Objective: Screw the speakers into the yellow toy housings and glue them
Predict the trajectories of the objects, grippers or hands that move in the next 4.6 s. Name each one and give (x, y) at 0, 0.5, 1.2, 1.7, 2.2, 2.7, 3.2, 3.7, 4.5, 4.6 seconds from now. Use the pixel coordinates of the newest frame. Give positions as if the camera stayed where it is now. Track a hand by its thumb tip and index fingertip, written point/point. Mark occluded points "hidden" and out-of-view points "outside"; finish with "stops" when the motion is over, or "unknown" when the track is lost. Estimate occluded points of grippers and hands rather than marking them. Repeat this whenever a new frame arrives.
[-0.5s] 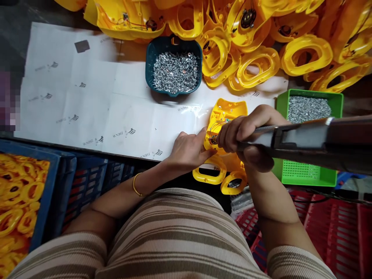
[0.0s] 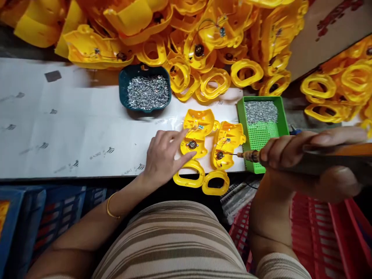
electric screwdriver: (311, 160) outside (323, 167) stops
yellow toy housing with speaker: (194, 143) (195, 133) (187, 131) (182, 130) stops
yellow toy housing with speaker: (222, 153) (217, 158) (202, 156) (193, 155) (190, 159) (186, 158) (185, 158) stops
blue hot glue gun: (295, 132) (295, 132) (295, 132) (308, 172) (343, 278) (261, 197) (255, 195) stops
left hand: (197, 156)/(194, 135) (197, 173)/(210, 163) unknown
right hand: (333, 163)/(321, 144) (338, 177)/(341, 167) (356, 198)/(340, 189) unknown

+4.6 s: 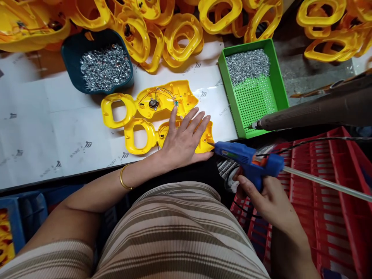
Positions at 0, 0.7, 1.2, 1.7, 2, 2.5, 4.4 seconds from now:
yellow toy housing with speaker: (169, 136) (176, 135) (176, 135) (176, 135) (176, 135) (176, 135) (174, 132)
blue hot glue gun: (250, 160) (244, 118) (237, 115) (236, 113) (236, 113) (235, 112) (303, 83)
left hand: (212, 150)/(210, 118) (201, 113)/(188, 79) (201, 113)/(190, 79) (201, 113)/(190, 79) (201, 113)/(190, 79) (201, 113)/(191, 79) (184, 144)/(171, 119)
right hand: (240, 177)/(246, 189) (230, 128)/(224, 131) (224, 123)/(220, 128) (222, 123)/(222, 133) (223, 122)/(223, 135) (222, 123)/(228, 142) (208, 127)/(202, 117)

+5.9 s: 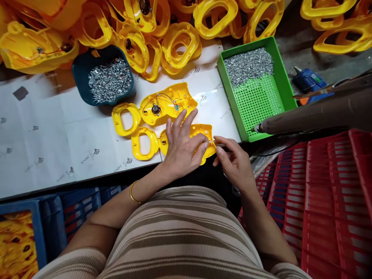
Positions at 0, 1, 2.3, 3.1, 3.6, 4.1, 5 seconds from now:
yellow toy housing with speaker: (156, 109) (156, 109) (156, 109) (156, 109) (156, 109) (164, 108) (160, 108)
yellow toy housing with speaker: (173, 142) (173, 143) (160, 153) (160, 159) (151, 152) stops
left hand: (206, 143)/(204, 145) (206, 144)/(205, 147) (191, 152)/(192, 145) (191, 149)/(192, 137) (181, 134)/(178, 121) (164, 97)/(167, 95) (192, 102)/(190, 105)
right hand: (216, 147)/(212, 138) (210, 151)/(209, 137) (196, 152)/(195, 144) (185, 150)/(186, 144) (179, 95)/(183, 94) (183, 96)/(186, 98) (188, 99)/(186, 97)

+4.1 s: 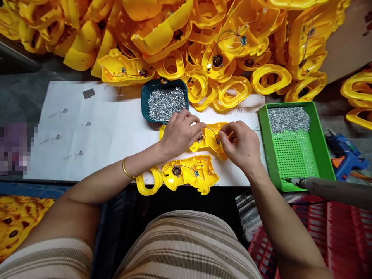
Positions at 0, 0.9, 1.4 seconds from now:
left hand: (202, 129)/(204, 127) (228, 141)/(224, 141) (232, 143)/(232, 145)
right hand: (221, 132)/(221, 134) (231, 142)/(228, 138) (240, 142)/(238, 138)

